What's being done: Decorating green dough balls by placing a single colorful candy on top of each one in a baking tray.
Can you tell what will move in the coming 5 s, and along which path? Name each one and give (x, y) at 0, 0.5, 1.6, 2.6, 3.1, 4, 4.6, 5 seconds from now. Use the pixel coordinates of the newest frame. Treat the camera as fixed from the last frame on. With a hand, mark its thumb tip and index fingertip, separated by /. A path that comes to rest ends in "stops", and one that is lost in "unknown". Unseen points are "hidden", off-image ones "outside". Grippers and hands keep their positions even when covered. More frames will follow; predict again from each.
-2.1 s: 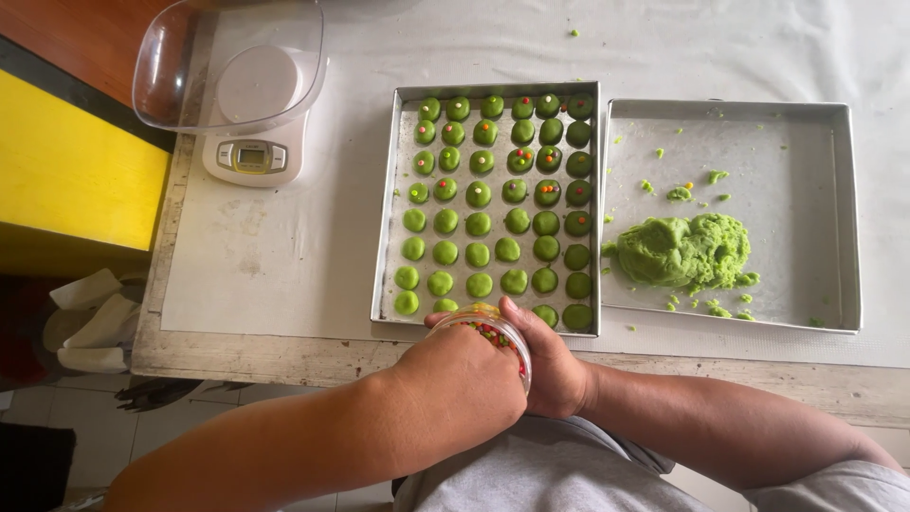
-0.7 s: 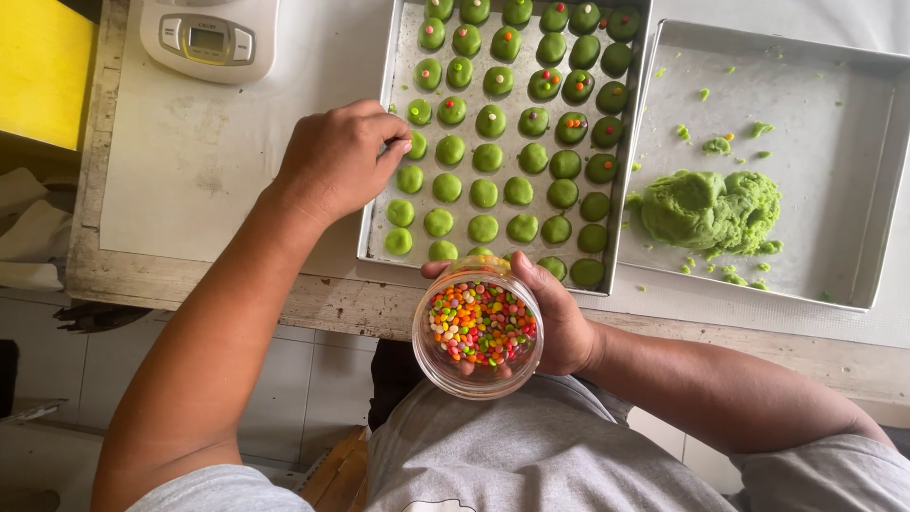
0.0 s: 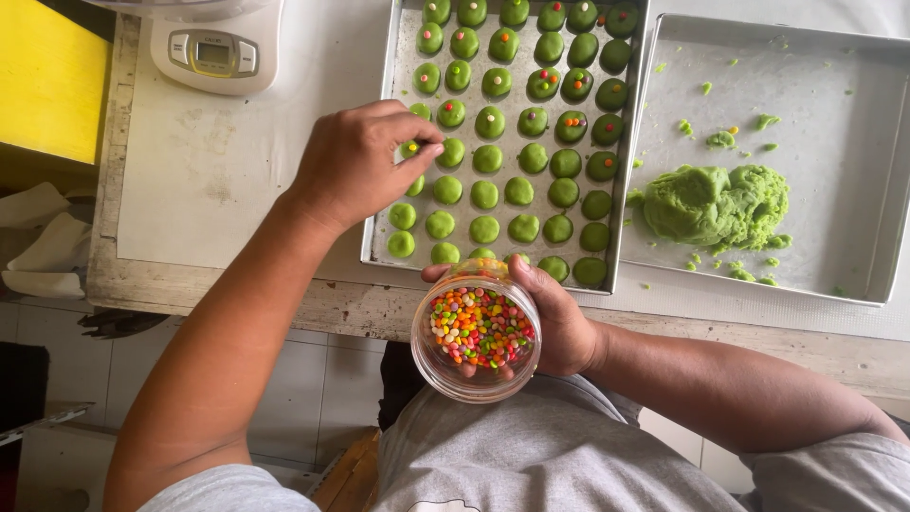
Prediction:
clear plastic candy jar: (476, 333) (474, 339) (475, 333) (480, 308) (481, 311) (543, 348) (567, 329) (565, 324)
left hand: (430, 146)/(432, 145) (443, 155)/(448, 154) (387, 162)/(403, 156) (463, 346)/(471, 361) (482, 343)/(477, 336) (475, 159)/(476, 151) (478, 161)/(489, 152) (460, 157)/(482, 127)
right hand: (517, 250)/(426, 272) (519, 257)/(428, 278) (515, 254)/(429, 279) (511, 250)/(429, 273) (512, 255)/(433, 279) (599, 292)/(501, 275) (634, 277)/(519, 259) (620, 267)/(510, 253)

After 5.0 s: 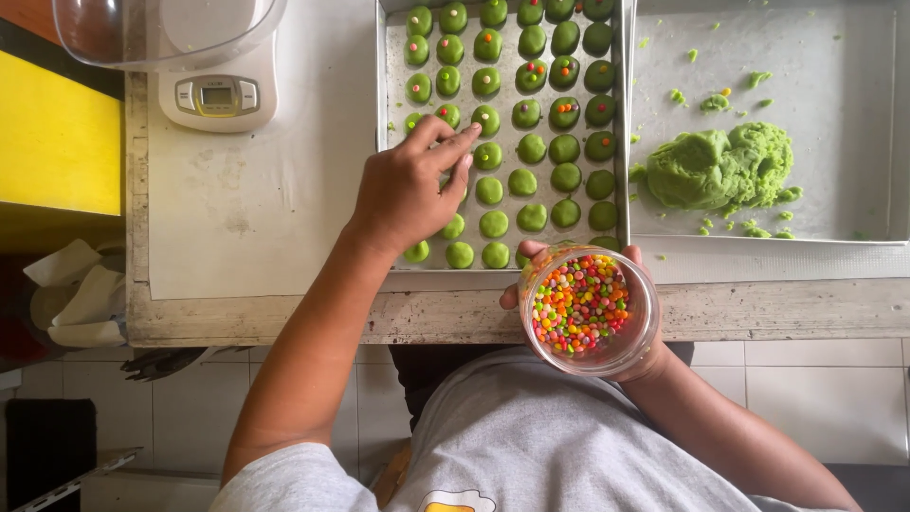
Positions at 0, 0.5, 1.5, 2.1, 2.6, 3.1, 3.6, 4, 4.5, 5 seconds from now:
clear plastic candy jar: (587, 309) (547, 329) (553, 358) (547, 328) (545, 317) (542, 317) (532, 331) (555, 331) (557, 342) (560, 342)
left hand: (464, 161)/(481, 130) (542, 360)/(536, 372) (492, 408)/(557, 272) (500, 355)/(570, 264) (531, 314)/(577, 233) (477, 230)/(528, 187) (498, 322)/(588, 252) (479, 330)/(575, 273) (480, 343)/(582, 279) (482, 342)/(577, 279)
right hand: (634, 246)/(524, 246) (588, 268)/(495, 274) (625, 315)/(571, 290) (591, 344)/(539, 307) (574, 314)/(570, 319) (552, 313)/(556, 323) (562, 320)/(543, 320) (617, 172)/(617, 180) (620, 152)/(609, 144) (572, 154)/(568, 143)

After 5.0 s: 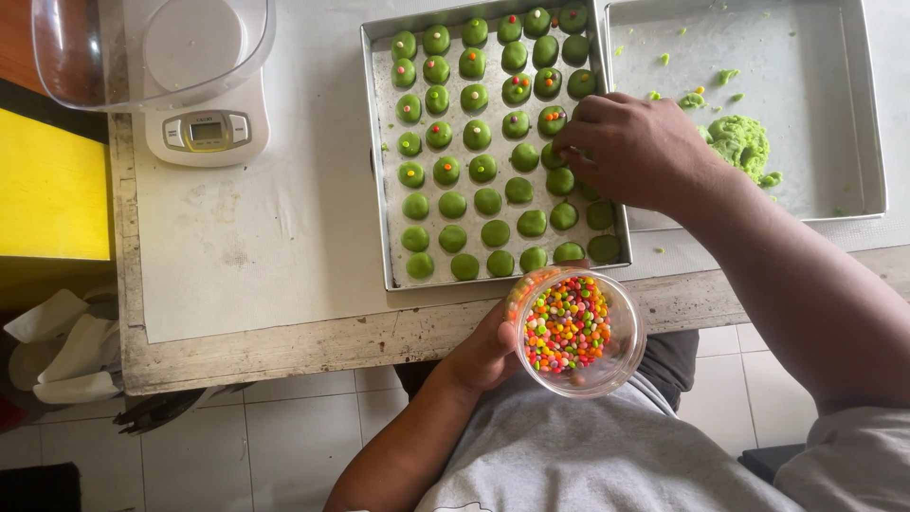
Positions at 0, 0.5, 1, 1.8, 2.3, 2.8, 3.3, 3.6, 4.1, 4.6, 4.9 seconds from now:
right hand: (561, 150)/(556, 141) (568, 143)/(562, 133) (552, 146)/(545, 137) (528, 145)/(517, 146) (530, 146)/(520, 142) (519, 187)/(522, 184) (520, 196)/(528, 195) (525, 197)/(529, 197) (530, 205)/(534, 205) (643, 67)/(638, 46) (681, 89)/(678, 68)

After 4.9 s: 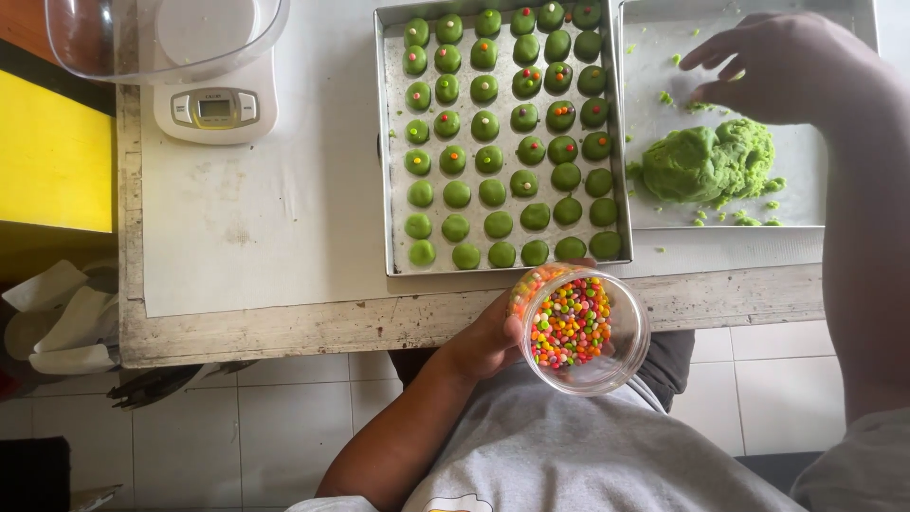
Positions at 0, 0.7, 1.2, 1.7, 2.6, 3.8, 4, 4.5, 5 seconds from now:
clear plastic candy jar: (582, 329) (579, 328) (577, 331) (576, 332) (579, 347) (577, 350) (580, 348) stops
orange candy: (563, 111) (563, 111) (561, 113) (530, 136) (413, 185) (411, 195) stops
left hand: (511, 331)/(590, 269) (511, 329)/(590, 270) (507, 332)/(587, 272) (505, 333)/(587, 269) (515, 349)/(586, 299) (523, 344)/(590, 292) (518, 349)/(587, 292) (518, 348)/(599, 297) (521, 343)/(603, 291)
right hand: (689, 92)/(688, 71) (580, 115)/(568, 99) (567, 115)/(562, 107) (530, 126)/(533, 131) (410, 184)/(415, 179) (426, 192)/(428, 195) (423, 181)/(409, 175) (599, 84)/(586, 81) (586, 110)/(581, 100)

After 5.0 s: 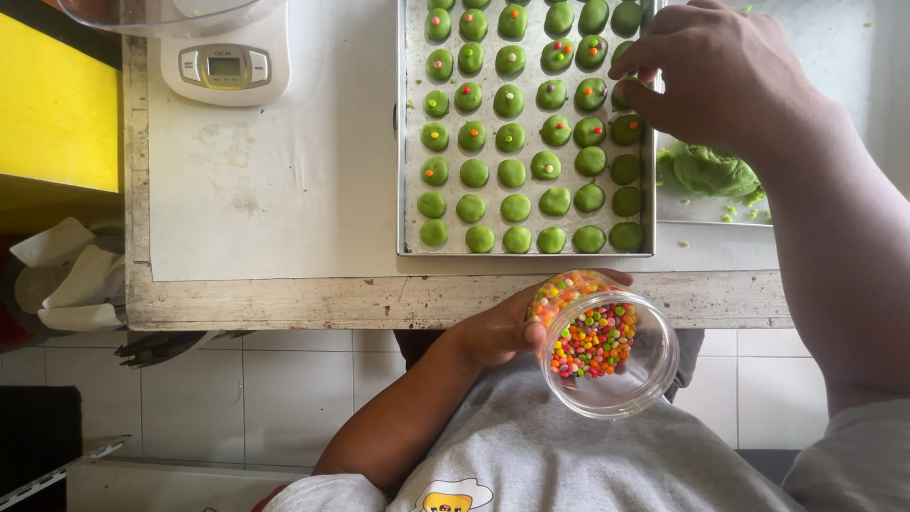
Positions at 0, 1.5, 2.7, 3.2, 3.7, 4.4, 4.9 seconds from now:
yellow-orange candy: hidden hidden (750, 78) (654, 120) (509, 168) stops
left hand: (538, 336)/(626, 286) (552, 344)/(630, 288) (546, 344)/(628, 286) (556, 344)/(625, 289) (545, 346)/(617, 289) (541, 356)/(614, 301) (542, 355)/(622, 292)
right hand: (622, 90)/(618, 79) (754, 60)/(749, 53) (766, 70)/(757, 71) (659, 125)/(655, 112) (513, 170)/(514, 165) (560, 85)/(545, 89) (689, 24)/(710, 3)

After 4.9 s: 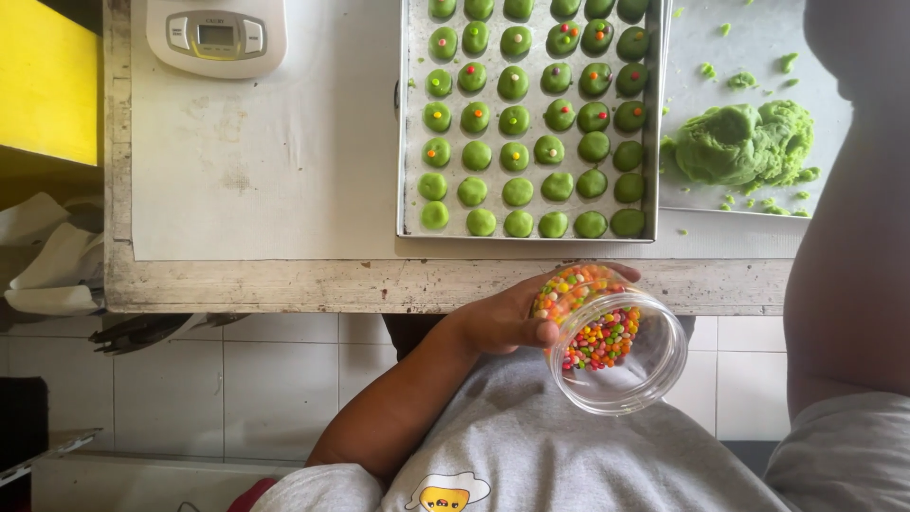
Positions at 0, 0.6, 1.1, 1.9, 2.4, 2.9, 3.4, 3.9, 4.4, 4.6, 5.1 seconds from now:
clear plastic candy jar: (613, 340) (620, 331) (605, 320) (602, 327) (599, 327) (599, 329) (598, 329) (587, 311) (599, 316) (608, 317) (591, 326)
purple candy: hidden hidden hidden (615, 34) (627, 34) (480, 145) stops
left hand: (554, 336)/(632, 276) (555, 320)/(638, 275) (531, 300)/(637, 267) (531, 306)/(632, 270) (524, 304)/(631, 271) (525, 312)/(616, 276) (526, 311)/(619, 276) (509, 282)/(616, 268) (525, 292)/(627, 268) (540, 295)/(634, 268) (532, 288)/(624, 283)
right hand: (706, 11)/outside (736, 73)/(756, 79) (717, 64)/(715, 53) (629, 31)/(615, 14) (634, 33)/(633, 30) (484, 152)/(485, 143) (487, 126)/(486, 118) (735, 27)/(744, 38) (705, 105)/(700, 107) (693, 145)/(687, 133) (604, 298)/(608, 296)

